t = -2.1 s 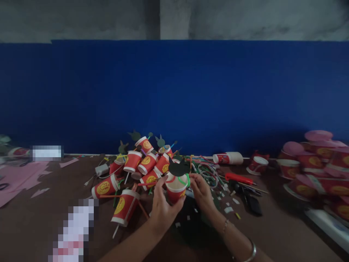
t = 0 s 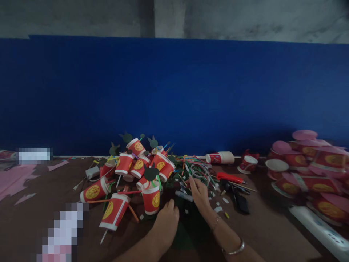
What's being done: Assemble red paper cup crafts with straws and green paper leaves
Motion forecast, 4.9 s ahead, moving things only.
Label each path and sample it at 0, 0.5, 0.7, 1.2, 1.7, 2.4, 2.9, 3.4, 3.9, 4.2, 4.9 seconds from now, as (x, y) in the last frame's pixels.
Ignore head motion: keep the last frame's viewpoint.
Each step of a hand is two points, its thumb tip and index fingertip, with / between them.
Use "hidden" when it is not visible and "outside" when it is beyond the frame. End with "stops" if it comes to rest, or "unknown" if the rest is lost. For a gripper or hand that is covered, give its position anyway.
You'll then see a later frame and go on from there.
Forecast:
left hand: (172, 212)/(177, 215) (179, 199)/(185, 201) (177, 204)/(179, 205) (174, 208)/(179, 209) (177, 201)/(173, 182) (177, 195)/(179, 198) (172, 198)/(176, 202) (173, 198)/(179, 197) (173, 197)/(177, 189) (197, 251)/(202, 253) (199, 243)/(204, 244)
right hand: (190, 178)/(186, 184) (196, 185)/(196, 185) (196, 183)/(195, 184) (193, 171)/(191, 178) (185, 188)/(180, 191) (185, 194)/(182, 199) (181, 197)/(180, 203) (198, 182)/(194, 181) (184, 185)/(181, 189) (183, 198)/(180, 201) (179, 199)/(176, 199)

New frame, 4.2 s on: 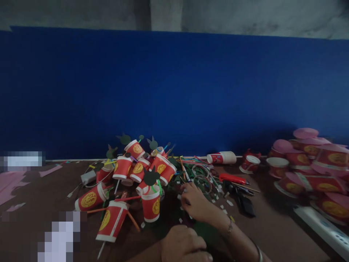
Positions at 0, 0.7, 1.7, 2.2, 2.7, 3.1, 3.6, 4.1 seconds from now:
small grey glue tube with white tip: (189, 201) (189, 201) (189, 201) (189, 201) (189, 201) (189, 201) (189, 201) (191, 193)
left hand: outside (207, 255)/(212, 256) (180, 198)/(179, 208) (180, 199)/(183, 207) (179, 195)/(179, 208) (179, 196)/(181, 200) (181, 196)/(181, 205) (181, 194)/(181, 200)
right hand: (185, 202)/(182, 206) (181, 203)/(178, 203) (190, 192)/(190, 196) (186, 194)/(184, 197) (185, 192)/(182, 195) (177, 191)/(181, 202) (189, 181)/(189, 188) (195, 194)/(192, 193)

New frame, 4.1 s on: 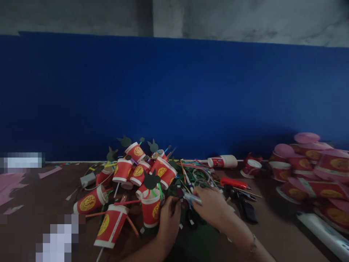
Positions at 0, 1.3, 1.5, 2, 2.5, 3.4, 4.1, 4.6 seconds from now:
right hand: (195, 199)/(193, 198) (187, 202)/(187, 207) (187, 202)/(187, 207) (188, 204)/(189, 210) (188, 202)/(188, 209) (197, 197)/(196, 196) (193, 197)/(191, 194) (188, 191)/(185, 192)

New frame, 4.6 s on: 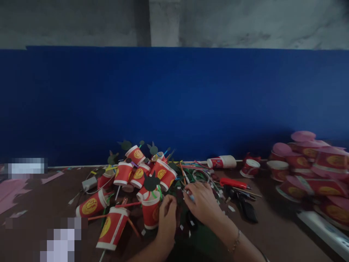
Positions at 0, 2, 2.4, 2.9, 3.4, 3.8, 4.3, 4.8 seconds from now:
red paper cup craft with straws and green leaf: (151, 211) (166, 212) (165, 223) (166, 229) (166, 230) (165, 231) (165, 225) (170, 214)
small grey glue tube with white tip: (191, 196) (196, 202) stops
right hand: (188, 192)/(185, 193) (172, 202)/(170, 200) (178, 190)/(177, 187) (175, 188)/(174, 188) (176, 189)/(173, 189) (177, 191)/(175, 191) (173, 217)/(174, 220) (177, 211)/(174, 208)

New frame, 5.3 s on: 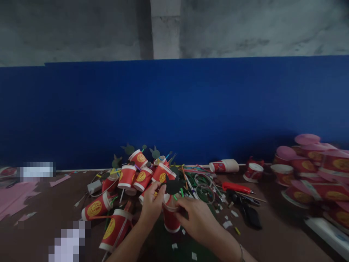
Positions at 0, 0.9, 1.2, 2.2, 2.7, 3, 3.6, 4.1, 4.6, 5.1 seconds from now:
red paper cup craft with straws and green leaf: (171, 215) (167, 218) (168, 219) (170, 233) (174, 242) (173, 244) (172, 230) (176, 226) (173, 223) (173, 230)
left hand: (166, 185)/(166, 191) (159, 183)/(158, 184) (157, 183)/(156, 181) (173, 191)/(170, 200) (181, 200)/(180, 208) (181, 202)/(181, 209) (170, 191)/(169, 197) (172, 191)/(172, 198) (171, 189)/(170, 197) (172, 190)/(169, 200)
right hand: (180, 212)/(176, 213) (169, 230)/(165, 200) (169, 230)/(165, 200) (176, 217)/(176, 221) (184, 222)/(182, 232) (185, 226)/(182, 229) (186, 193)/(184, 188) (183, 194)/(182, 195) (182, 194)/(186, 203) (180, 195)/(186, 205)

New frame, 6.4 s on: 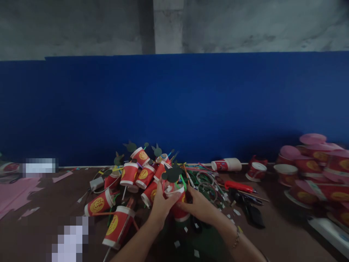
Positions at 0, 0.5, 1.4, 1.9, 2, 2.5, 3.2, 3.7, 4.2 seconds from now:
red paper cup craft with straws and green leaf: (177, 202) (172, 194) (173, 195) (178, 196) (180, 196) (189, 203) (189, 207) (185, 207) (188, 235)
left hand: (178, 190)/(165, 175) (168, 181)/(155, 170) (172, 186)/(153, 170) (181, 196)/(163, 170) (180, 198)/(169, 172) (179, 209)/(182, 197) (181, 212)/(179, 211) (178, 207)/(178, 184) (177, 230)/(185, 199)
right hand: (179, 205)/(177, 192) (179, 211)/(178, 218) (186, 209)/(181, 210) (185, 185)/(186, 187) (187, 182)/(189, 185) (191, 184)/(193, 187) (189, 188)/(191, 190) (188, 192)/(190, 192) (198, 213)/(193, 216)

